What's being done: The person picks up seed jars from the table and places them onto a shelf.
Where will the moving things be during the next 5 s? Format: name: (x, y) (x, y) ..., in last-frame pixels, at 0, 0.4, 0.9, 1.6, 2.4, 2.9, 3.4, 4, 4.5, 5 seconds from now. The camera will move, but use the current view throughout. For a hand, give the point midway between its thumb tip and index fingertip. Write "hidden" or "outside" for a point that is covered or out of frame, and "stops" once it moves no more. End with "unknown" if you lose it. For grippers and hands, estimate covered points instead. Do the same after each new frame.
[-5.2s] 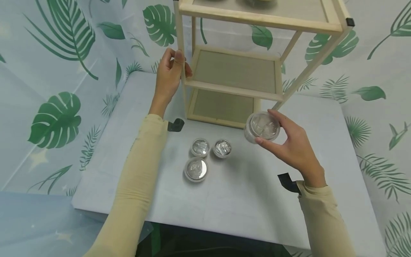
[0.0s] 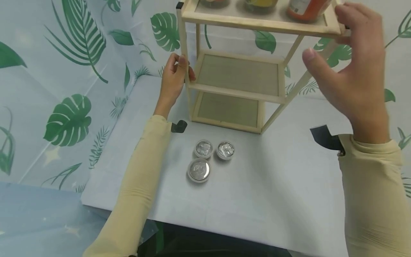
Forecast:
wide seed jar with red-orange label: (199, 171) (199, 171) (199, 171) (199, 171) (199, 171) (198, 170) (198, 171) (199, 169) (205, 163) (212, 153)
right hand: (324, 28) (303, 70) (264, 117) (231, 151) (211, 171) (205, 172) (206, 172) (207, 171) (212, 166) (220, 155)

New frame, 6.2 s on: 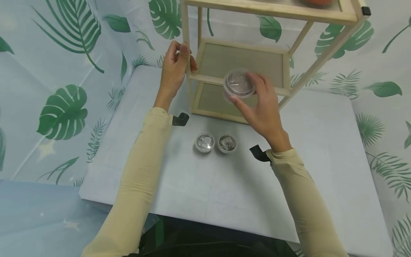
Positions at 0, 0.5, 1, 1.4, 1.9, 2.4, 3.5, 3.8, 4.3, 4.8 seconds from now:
wide seed jar with red-orange label: (239, 86) (240, 57) (228, 45) (218, 51) (213, 53) stops
right hand: (245, 86) (246, 57) (233, 45) (224, 50) (223, 53) (220, 51) (244, 66) (248, 75) (248, 101) (242, 121)

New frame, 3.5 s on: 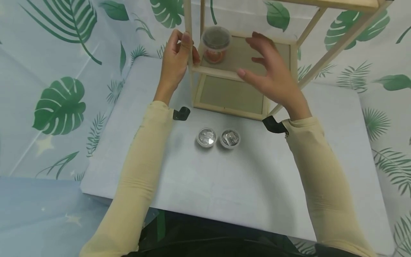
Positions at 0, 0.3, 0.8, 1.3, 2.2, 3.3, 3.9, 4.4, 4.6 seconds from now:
small seed jar with yellow and dark label: (230, 139) (230, 139) (230, 139) (230, 139) (229, 139) (230, 142) (236, 134) (242, 110) (246, 97)
right hand: (249, 58) (254, 68) (253, 95) (246, 116) (235, 139) (236, 143) (242, 134) (248, 109) (252, 97)

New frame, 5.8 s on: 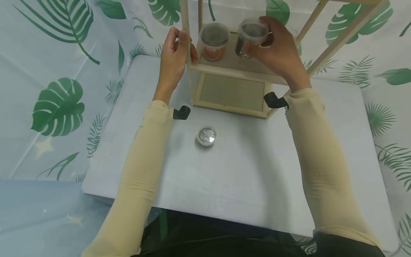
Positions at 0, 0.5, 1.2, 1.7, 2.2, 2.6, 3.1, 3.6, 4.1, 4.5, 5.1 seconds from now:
small seed jar with yellow and dark label: (251, 38) (245, 45) stops
right hand: (259, 34) (252, 42) (253, 44) (257, 49) (262, 59) (259, 76) (244, 97) (225, 117) (215, 134) stops

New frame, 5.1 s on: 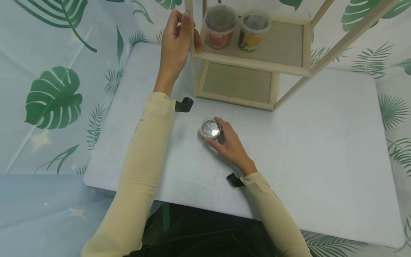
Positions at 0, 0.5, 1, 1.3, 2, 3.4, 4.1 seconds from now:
small seed jar with yellow-green label: (211, 129) (211, 129) (211, 130) (217, 126) (240, 101) (299, 28) (293, 32)
right hand: (218, 129) (218, 130) (218, 129) (224, 125) (247, 103) (309, 24) (306, 23)

